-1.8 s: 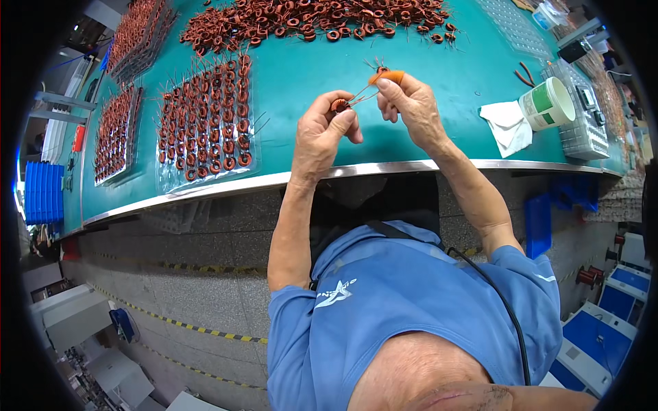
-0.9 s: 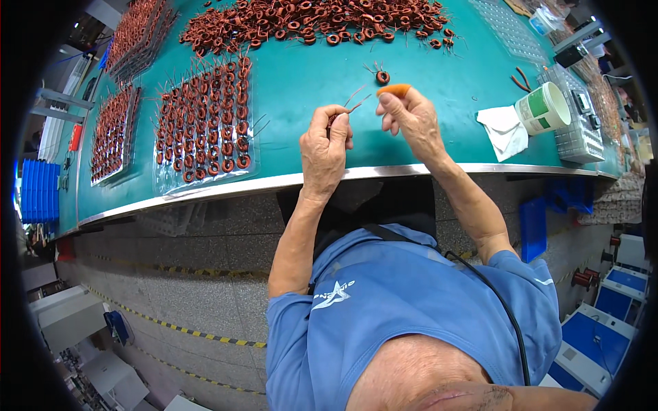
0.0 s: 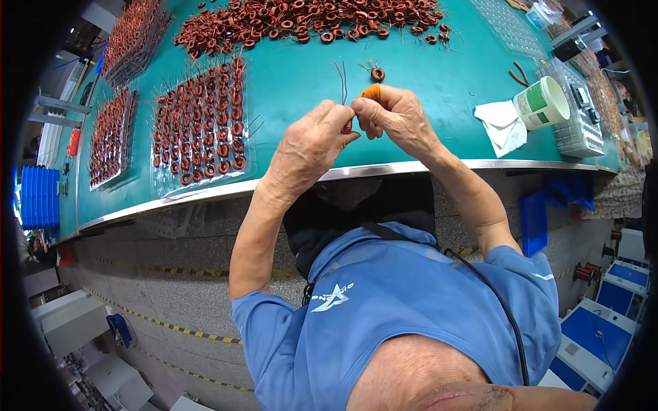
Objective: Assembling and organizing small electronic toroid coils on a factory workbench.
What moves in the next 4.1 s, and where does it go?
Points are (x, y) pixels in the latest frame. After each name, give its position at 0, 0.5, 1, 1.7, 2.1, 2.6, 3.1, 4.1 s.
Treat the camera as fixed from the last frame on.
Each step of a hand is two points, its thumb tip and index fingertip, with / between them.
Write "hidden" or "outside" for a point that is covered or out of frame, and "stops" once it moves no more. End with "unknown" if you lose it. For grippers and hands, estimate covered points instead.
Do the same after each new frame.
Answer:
copper-wound toroid coil: (347, 123) (344, 124) (337, 121) (329, 140) (241, 159) (177, 179) stops
copper-wound toroid coil: (377, 74) (377, 74) (377, 74) (377, 74) (377, 74) (377, 74) (360, 68) hidden
left hand: (352, 135)/(349, 115) (364, 133)/(344, 114) (340, 121)/(345, 105) (338, 141)/(338, 134) (194, 167)/(193, 166) (176, 177)/(173, 174) (207, 183)/(206, 176) (344, 115)/(357, 111)
right hand: (359, 99)/(358, 112) (359, 103)/(366, 113) (348, 102)/(337, 91) (345, 100)/(339, 111) (406, 70)/(408, 58) (401, 70)/(404, 53) (361, 78)/(356, 60) (359, 117)/(367, 115)

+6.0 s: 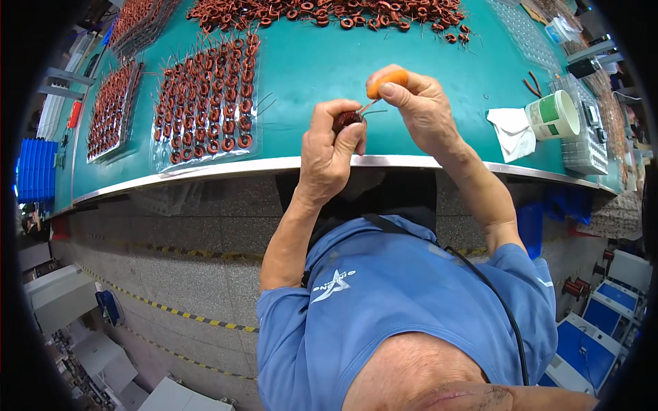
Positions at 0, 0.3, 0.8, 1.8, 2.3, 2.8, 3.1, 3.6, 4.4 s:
copper-wound toroid coil: (347, 122) (340, 122) (342, 126) (348, 125) (351, 130) (338, 125) (337, 127) (339, 132) (346, 143)
left hand: (357, 125)/(353, 108) (349, 117)/(349, 110) (352, 126)/(349, 115) (360, 126)/(351, 108) (362, 134)/(356, 115) (350, 128)/(343, 112) (347, 128)/(341, 114) (326, 119)/(345, 131) (359, 139)/(360, 131)
right hand: (382, 92)/(375, 95) (371, 92)/(362, 97) (370, 88)/(358, 94) (370, 141)/(373, 135) (383, 90)/(368, 95) (362, 119)/(361, 113) (368, 100)/(361, 103) (361, 118)/(362, 117) (368, 118)/(371, 119)

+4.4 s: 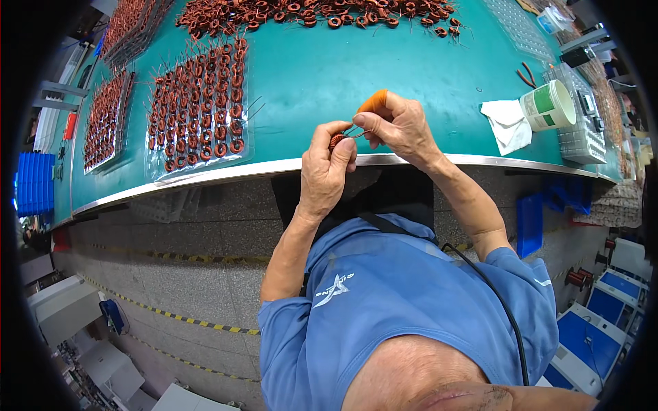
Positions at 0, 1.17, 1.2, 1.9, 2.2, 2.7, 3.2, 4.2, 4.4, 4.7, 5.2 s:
copper-wound toroid coil: (338, 142) (343, 135) (343, 135) (331, 144) (242, 148) (149, 163) (160, 153) stops
copper-wound toroid coil: hidden hidden hidden hidden hidden hidden hidden (390, 39) (384, 61) (351, 97) (337, 114)
left hand: (351, 137)/(352, 129) (360, 149)/(348, 128) (360, 147)/(346, 127) (335, 144)/(337, 133) (218, 153)/(220, 151) (150, 160)/(148, 159) (151, 162)/(149, 158) (258, 194)/(260, 191) (317, 160)/(306, 139) (365, 110)/(346, 85) (351, 120)/(347, 105)
right hand: (359, 116)/(362, 117) (359, 120)/(364, 129) (357, 122)/(365, 128) (358, 112)/(353, 115) (421, 87)/(412, 89) (419, 92)/(411, 95) (410, 54)/(408, 55) (383, 44)/(385, 28) (375, 55)/(378, 44) (357, 92)/(356, 69) (374, 91)/(365, 69)

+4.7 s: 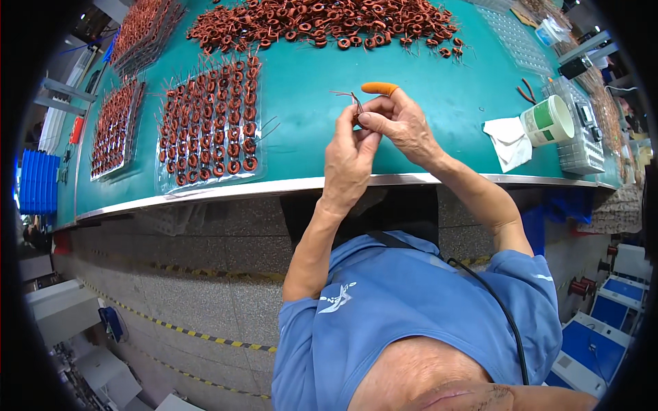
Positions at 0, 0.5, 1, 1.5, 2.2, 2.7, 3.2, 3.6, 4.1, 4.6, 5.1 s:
copper-wound toroid coil: (361, 119) (348, 136) (359, 153) (354, 142) (347, 153) (345, 155) (349, 158) (345, 162) (347, 172) (338, 164) (355, 168)
left hand: (374, 132)/(356, 108) (361, 142)/(357, 128) (370, 158)/(371, 141) (362, 143)/(360, 134) (359, 148)/(364, 151) (354, 154)/(354, 143) (362, 159)/(361, 145) (357, 161)/(356, 148) (356, 167)/(364, 162) (346, 159)/(353, 153) (363, 176)/(359, 156)
right hand: (366, 115)/(365, 92) (383, 114)/(374, 92) (379, 123)/(373, 125) (384, 158)/(386, 149) (393, 133)/(381, 136) (388, 123)/(369, 127) (380, 146)/(367, 149) (383, 131)/(371, 153) (373, 141)/(373, 145) (398, 135)/(390, 131) (372, 151)/(371, 162)

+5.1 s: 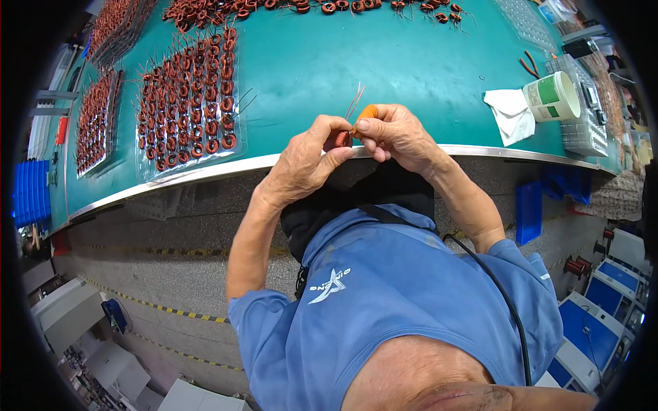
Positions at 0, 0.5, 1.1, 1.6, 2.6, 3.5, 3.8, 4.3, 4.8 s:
copper-wound toroid coil: (341, 139) (336, 140) (331, 141) (331, 138) (143, 175) (152, 169) (156, 171) (151, 170) (151, 170)
copper-wound toroid coil: hidden hidden hidden hidden hidden hidden hidden outside (343, 107)
left hand: (350, 148)/(345, 126) (332, 152)/(334, 147) (337, 140)/(332, 131) (331, 136)/(341, 119) (139, 175)/(138, 173) (148, 170)/(148, 167) (148, 170)/(149, 167) (134, 188)/(133, 179) (334, 107)/(338, 104)
right hand: (360, 120)/(359, 132) (349, 131)/(350, 139) (347, 130)/(345, 130) (355, 114)/(349, 116) (384, 87)/(374, 94) outside (301, 9)/outside outside (344, 94)/(333, 72)

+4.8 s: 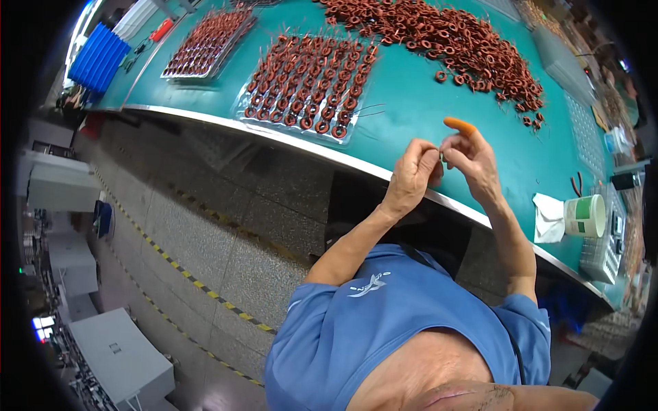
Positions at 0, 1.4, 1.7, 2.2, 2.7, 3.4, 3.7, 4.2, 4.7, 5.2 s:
copper-wound toroid coil: (441, 157) (433, 168) (421, 161) (421, 170) (417, 170) (421, 171) (418, 165) (428, 179) (430, 178) (425, 176)
left hand: (437, 153)/(437, 153) (439, 175)/(443, 161) (432, 166)/(434, 153) (430, 170)/(430, 156) (426, 169)/(428, 162) (429, 171)/(432, 168) (429, 164)/(430, 161) (431, 193)/(438, 172) (438, 189)/(432, 173) (423, 172)/(432, 167)
right hand: (447, 148)/(444, 127) (461, 158)/(462, 155) (456, 144)/(447, 142) (450, 166)/(447, 165) (446, 158)/(441, 157) (448, 167)/(446, 160) (456, 169)/(454, 168) (444, 171)/(438, 182) (448, 175)/(452, 181) (443, 163)/(440, 168)

